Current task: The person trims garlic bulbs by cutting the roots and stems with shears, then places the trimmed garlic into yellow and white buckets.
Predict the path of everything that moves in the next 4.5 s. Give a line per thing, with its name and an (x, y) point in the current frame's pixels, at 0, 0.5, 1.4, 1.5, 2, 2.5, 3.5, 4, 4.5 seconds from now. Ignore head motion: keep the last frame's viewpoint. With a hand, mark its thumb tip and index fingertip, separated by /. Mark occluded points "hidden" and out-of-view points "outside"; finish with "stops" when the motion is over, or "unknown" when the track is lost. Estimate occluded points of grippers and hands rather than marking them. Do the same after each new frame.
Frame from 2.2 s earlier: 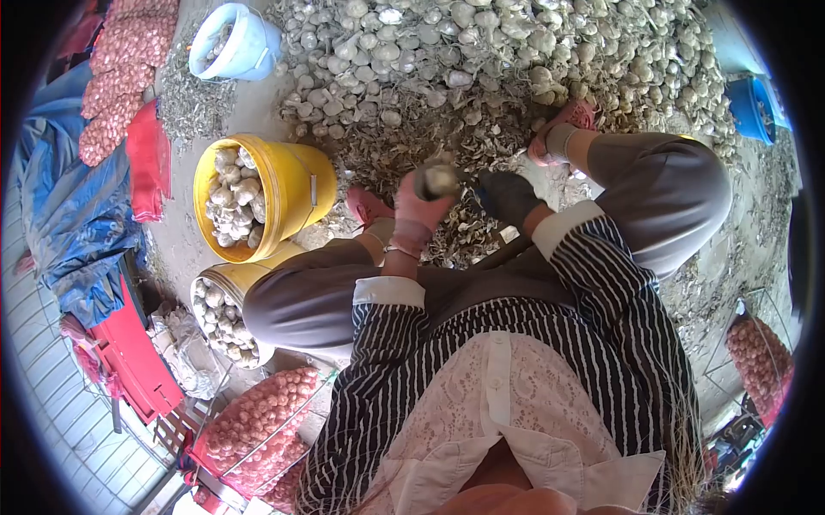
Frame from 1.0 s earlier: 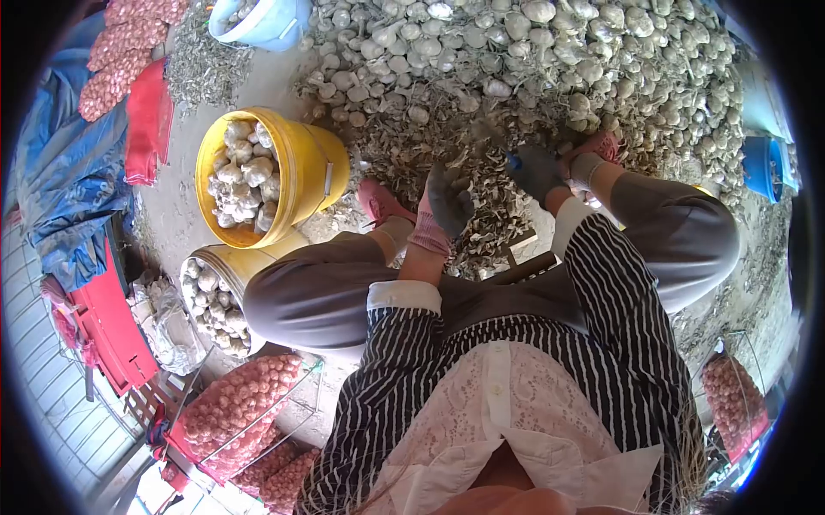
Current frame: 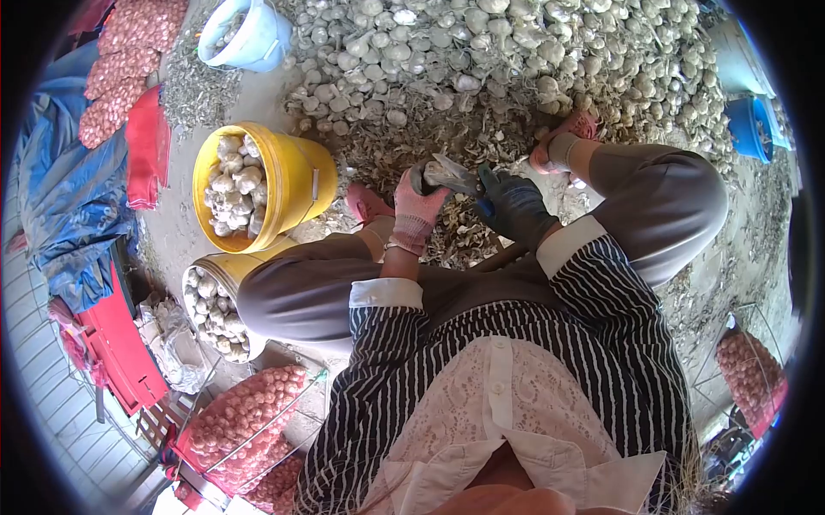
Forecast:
shears with blue and red handles: (474, 191) (486, 181) (483, 144) (485, 173) (468, 185) (480, 165) (481, 187) (487, 178) (474, 162)
garlic bulb: (465, 82) (465, 82) (449, 106) (435, 143) (428, 168) (436, 156) (450, 177) (254, 177) hidden
left hand: (446, 188)/(428, 162) (439, 189)/(428, 158) (403, 153)/(415, 149) (412, 148)/(429, 146) (411, 164)/(423, 158) (439, 169)/(422, 144) (456, 200)/(439, 163) (250, 204)/(279, 153) (387, 132)/(393, 133)
right hand: (484, 205)/(487, 174) (489, 192)/(502, 187) (474, 157)/(486, 166) (485, 182)/(494, 178) (471, 199)/(478, 189) (464, 182)/(472, 159) (490, 193)/(494, 185) (480, 187)/(490, 194) (466, 178)/(474, 188)

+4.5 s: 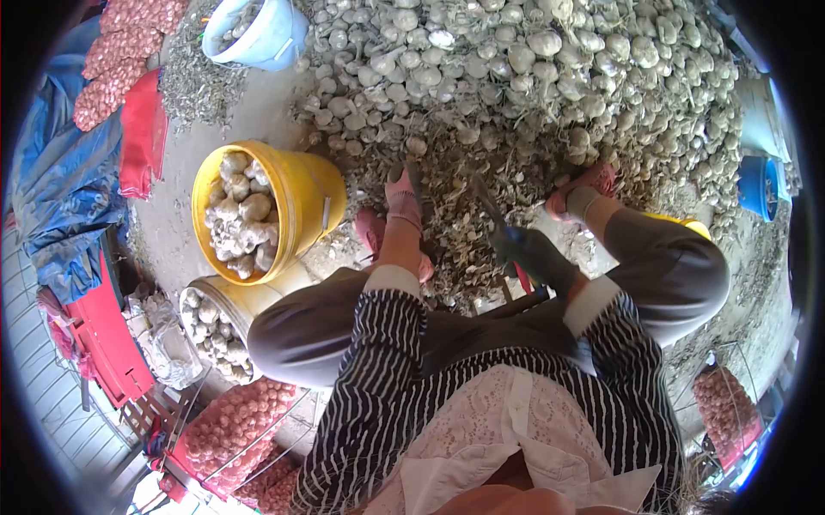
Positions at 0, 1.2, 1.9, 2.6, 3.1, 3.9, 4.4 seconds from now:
shears with blue and red handles: (503, 225) (512, 229) (549, 217) (495, 248) (501, 248) (498, 214) (499, 179)
garlic bulb: (415, 145) (492, 218) (478, 222) (461, 226) (475, 231) (463, 241) (260, 227)
left hand: (406, 162)/(411, 163) (465, 209)/(481, 204) (470, 223)/(472, 209) (469, 235)/(448, 210) (476, 243)/(455, 219) (447, 227)/(460, 219) (256, 245)/(270, 228)
right hand: (494, 243)/(498, 249) (501, 249)/(501, 245) (524, 221)/(520, 215) (499, 271)/(512, 236) (505, 255)/(510, 248) (470, 234)/(475, 219) (498, 190)/(517, 173)

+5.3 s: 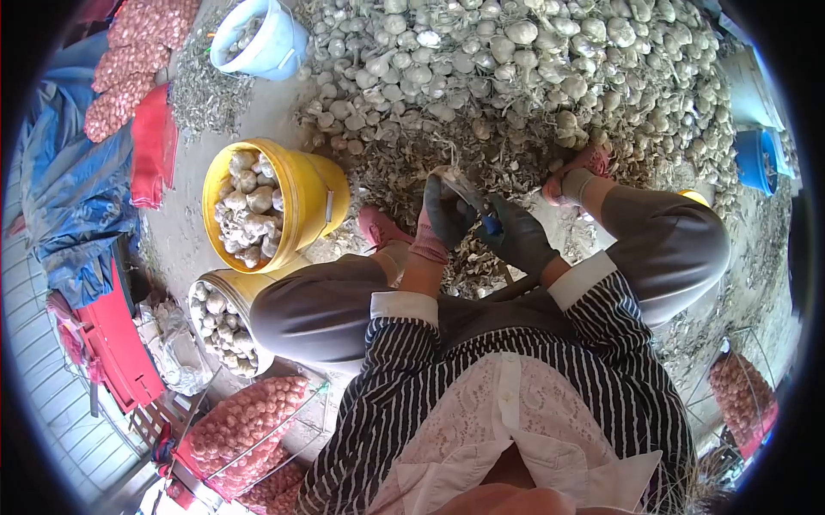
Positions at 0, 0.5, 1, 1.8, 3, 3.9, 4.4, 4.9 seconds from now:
shears with blue and red handles: (483, 210) (481, 223) (485, 210) (495, 223) (506, 222) (495, 149) (501, 194) (496, 209)
garlic bulb: (446, 180) (435, 190) (438, 188) (451, 210) (479, 216) hidden hidden hidden
garlic bulb: hidden hidden hidden hidden hidden hidden (457, 173) (453, 191)
left hand: (429, 175)/(462, 178) (419, 187)/(438, 182) (452, 204)/(415, 166) (461, 224)/(444, 202) (483, 243)/(477, 202) (439, 198)/(445, 188) (464, 183)/(441, 155) (465, 207)/(441, 179)
right hand: (482, 229)/(491, 201) (482, 236)/(488, 220) (490, 232)/(499, 188) (505, 235)/(507, 223) (508, 224)/(512, 224) (488, 157)/(501, 167) (505, 199)/(512, 194) (497, 227)/(507, 188)

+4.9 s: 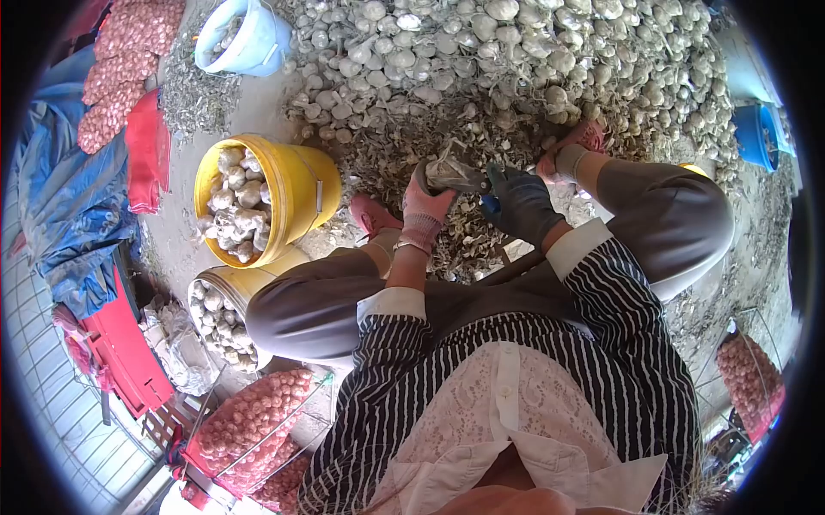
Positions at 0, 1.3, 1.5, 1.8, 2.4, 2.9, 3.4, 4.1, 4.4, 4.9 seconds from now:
shears with blue and red handles: (485, 188) (481, 202) (490, 207) (498, 182) (462, 199) (465, 203) (474, 194) (491, 186) (487, 171) (513, 173)
garlic bulb: (441, 173) (433, 176) (436, 194) (465, 209) (264, 208) (213, 269) hidden hidden hidden hidden
left hand: (453, 188)/(428, 162) (437, 194)/(434, 171) (437, 190)/(441, 184) (482, 223)/(461, 172) (233, 218)/(257, 195) (211, 276)/(200, 254) (220, 313)/(209, 316) (186, 330)/(189, 335) (170, 301)/(179, 288) (431, 166)/(421, 156)
right hand: (488, 207)/(496, 166) (470, 225)/(468, 203) (479, 210)/(480, 210) (480, 197)/(485, 202) (453, 202)/(457, 207) (458, 191)/(456, 199) (471, 183)/(469, 189) (489, 173)/(486, 181) (487, 159)/(484, 171) (500, 174)/(494, 185)

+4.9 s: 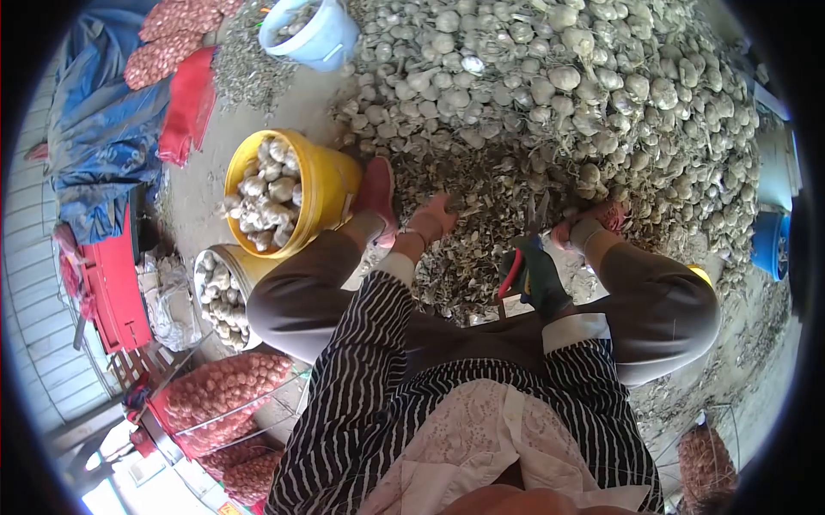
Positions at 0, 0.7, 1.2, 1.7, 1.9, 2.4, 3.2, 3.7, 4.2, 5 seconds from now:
shears with blue and red handles: (530, 241) (529, 201) (517, 214) (496, 236) (518, 223) (524, 227) (547, 225) (502, 233) (522, 237) (496, 263)
garlic bulb: hidden hidden (465, 164) (466, 205) (454, 201) (478, 229) (477, 234) (477, 243) (461, 229) (460, 242)
left hand: (457, 210)/(451, 197) (481, 145)/(451, 133) (468, 177)/(464, 162) (459, 208)/(473, 197) (464, 217)/(469, 197) (468, 232)/(490, 222) (464, 245)/(478, 232) (492, 263)/(468, 212) (467, 250)/(457, 216) (472, 266)/(449, 223)
right hand: (517, 239)/(510, 247) (514, 211)/(517, 215) (507, 229)/(523, 215) (491, 248)/(501, 230) (495, 236)/(501, 231) (501, 237)/(504, 232) (520, 228)/(517, 226) (492, 243)/(505, 225) (512, 247)/(521, 234) (497, 276)/(505, 253)

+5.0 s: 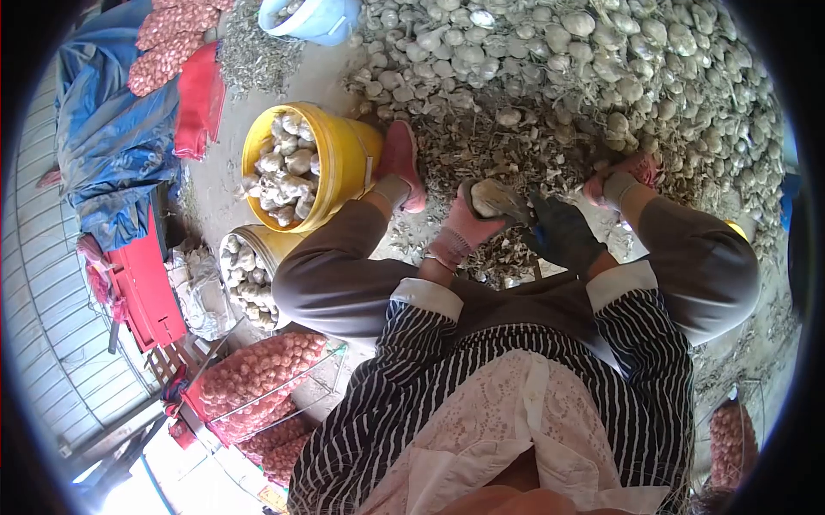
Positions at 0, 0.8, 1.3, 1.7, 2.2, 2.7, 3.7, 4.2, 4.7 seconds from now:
shears with blue and red handles: (528, 219) (535, 214) (541, 204) (559, 193) (564, 167) (553, 162) (522, 224) (531, 209) (524, 219)
garlic bulb: (489, 198) (494, 207) (484, 194) (320, 162) hidden hidden hidden hidden hidden
garlic bulb: (508, 116) (508, 116) (508, 116) (508, 116) (508, 116) (503, 116) (489, 202) (507, 200) (490, 184)
left hand: (504, 223)/(475, 180) (498, 229)/(494, 194) (483, 210)/(489, 193) (315, 185)/(329, 154) (504, 137)/(505, 126) (512, 122)/(508, 117) (505, 222)/(480, 183) (514, 221)/(507, 183) (507, 205)/(505, 184)
right hand: (530, 233)/(538, 207) (534, 222)/(539, 211) (530, 219)/(536, 212) (540, 198)/(539, 203) (547, 173)/(542, 178) (537, 174)/(542, 161) (526, 234)/(532, 210) (537, 219)/(543, 209) (513, 237)/(517, 205)

